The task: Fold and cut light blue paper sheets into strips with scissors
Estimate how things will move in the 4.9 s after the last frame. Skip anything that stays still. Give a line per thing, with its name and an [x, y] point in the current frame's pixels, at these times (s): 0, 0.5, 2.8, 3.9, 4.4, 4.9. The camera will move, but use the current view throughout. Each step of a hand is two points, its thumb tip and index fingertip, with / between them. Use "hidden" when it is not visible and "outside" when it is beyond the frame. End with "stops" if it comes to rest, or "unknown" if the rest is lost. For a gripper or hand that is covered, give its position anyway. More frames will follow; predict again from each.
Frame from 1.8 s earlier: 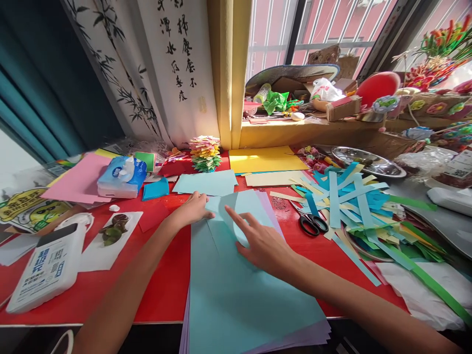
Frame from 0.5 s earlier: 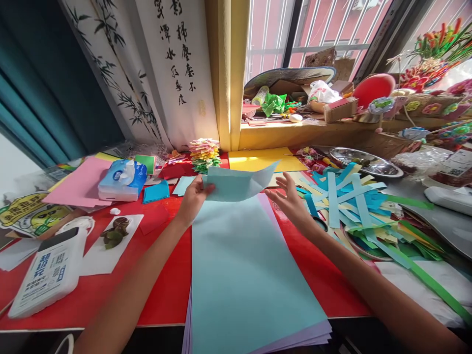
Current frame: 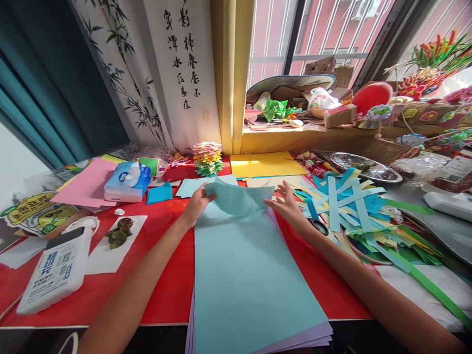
light blue paper strip: [237, 199] [239, 205] [209, 186] hidden hidden hidden
stack of light blue paper strips: [194, 186] [194, 186] [208, 190] [207, 181] stops
left hand: [217, 195]/[218, 188] [219, 204]/[220, 191] [193, 186]/[189, 182] [188, 175]/[190, 170] [190, 177]/[189, 174] [193, 182]/[190, 176]
right hand: [268, 199]/[282, 179] [264, 202]/[265, 194] unknown

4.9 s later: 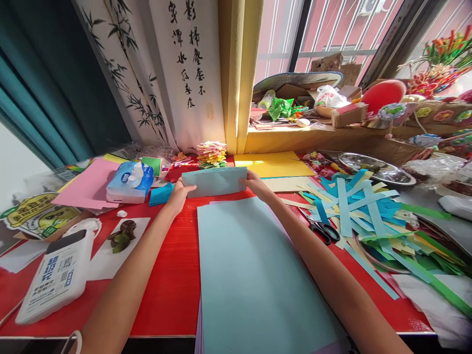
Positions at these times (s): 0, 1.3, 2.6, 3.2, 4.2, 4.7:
stack of light blue paper strips: [215, 182] [213, 181] [254, 214] [258, 215] [254, 206] [254, 208]
red paper square: hidden hidden [158, 225] [230, 222] [226, 212] [227, 212]
left hand: [198, 183]/[194, 176] [197, 190]/[195, 185] [175, 213]/[173, 209] [247, 208]/[251, 210] [226, 211]/[221, 200] [226, 213]/[220, 201]

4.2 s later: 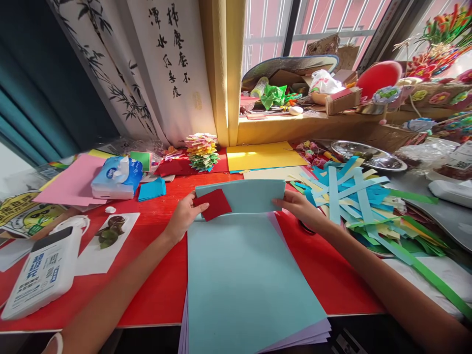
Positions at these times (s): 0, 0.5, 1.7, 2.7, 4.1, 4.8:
stack of light blue paper strips: [241, 198] [241, 200] [245, 201] [246, 205] [244, 209] [245, 209]
red paper square: [213, 205] [214, 205] hidden [219, 210] [220, 221] [221, 220]
right hand: [273, 201]/[265, 197] [271, 201]/[263, 194] [276, 199]/[270, 190] [280, 193]/[274, 178] [270, 206]/[267, 193] [244, 234]/[233, 219]

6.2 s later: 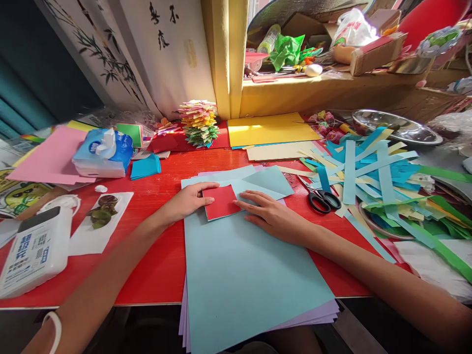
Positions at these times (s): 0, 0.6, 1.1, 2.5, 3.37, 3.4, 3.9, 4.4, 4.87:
stack of light blue paper strips: [249, 187] [249, 186] [248, 185] [243, 176] [250, 176] [252, 176] [267, 179] [246, 168] [229, 158]
red paper square: [221, 202] [220, 201] [221, 199] [214, 187] [222, 191] [223, 192] [230, 196] [215, 188] [201, 181]
left hand: [218, 198]/[221, 184] [218, 198]/[212, 170] [221, 195]/[219, 190] [211, 186]/[207, 180] [218, 188]/[215, 181] [220, 189]/[217, 183] [232, 198]/[234, 196] unknown
right hand: [247, 217]/[233, 203] [247, 217]/[233, 206] [250, 213]/[236, 201] [281, 173]/[275, 172] [253, 202]/[252, 215] [252, 203]/[250, 217] [249, 202]/[243, 218] [266, 204]/[265, 205] [320, 200]/[319, 191]

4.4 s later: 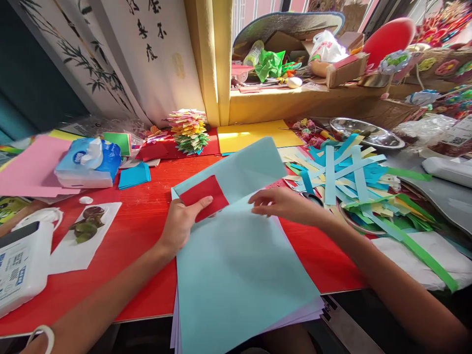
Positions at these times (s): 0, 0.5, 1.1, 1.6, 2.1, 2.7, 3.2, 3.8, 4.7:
stack of light blue paper strips: [235, 175] [218, 167] [212, 162] [218, 158] [222, 162] [223, 163] [223, 162] [225, 163] [228, 167]
red paper square: [205, 196] [192, 190] [188, 187] [189, 188] [191, 191] [193, 192] [192, 192] [193, 192] [198, 195]
black-handled scissors: [310, 200] [304, 196] [275, 195] [224, 213] [220, 216] [221, 219] [222, 219] stops
right hand: [255, 209]/[254, 209] [305, 203]/[304, 194] [272, 203]/[259, 193] [227, 220]/[224, 217] [225, 223]/[225, 220] [226, 224]/[227, 222] [229, 223]/[227, 222] [233, 224]/[230, 224] [225, 223]/[227, 225]

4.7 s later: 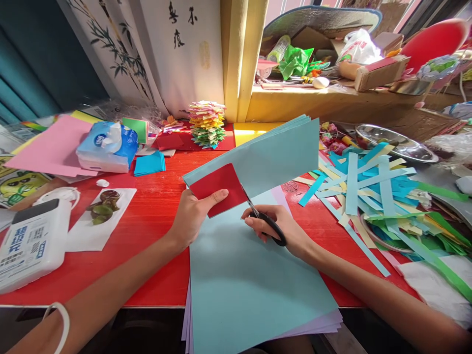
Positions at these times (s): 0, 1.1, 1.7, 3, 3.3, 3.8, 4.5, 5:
stack of light blue paper strips: [255, 163] [258, 164] [246, 174] [243, 180] [243, 180] [243, 181] [245, 181] [246, 184]
red paper square: [220, 189] [221, 190] [224, 193] [226, 195] [226, 196] [227, 197] stops
left hand: [229, 192]/[207, 206] [231, 196]/[218, 203] [234, 197]/[227, 201] [235, 199]/[225, 206] [235, 199]/[223, 207] [237, 200]/[214, 213] [238, 201]/[235, 200] [238, 202]/[234, 201]
right hand: [246, 221]/[244, 223] [252, 222]/[257, 231] [250, 220]/[247, 224] [248, 217]/[247, 225] [253, 222]/[250, 226] [256, 224]/[259, 232] [250, 219]/[255, 228] [256, 225]/[266, 233]

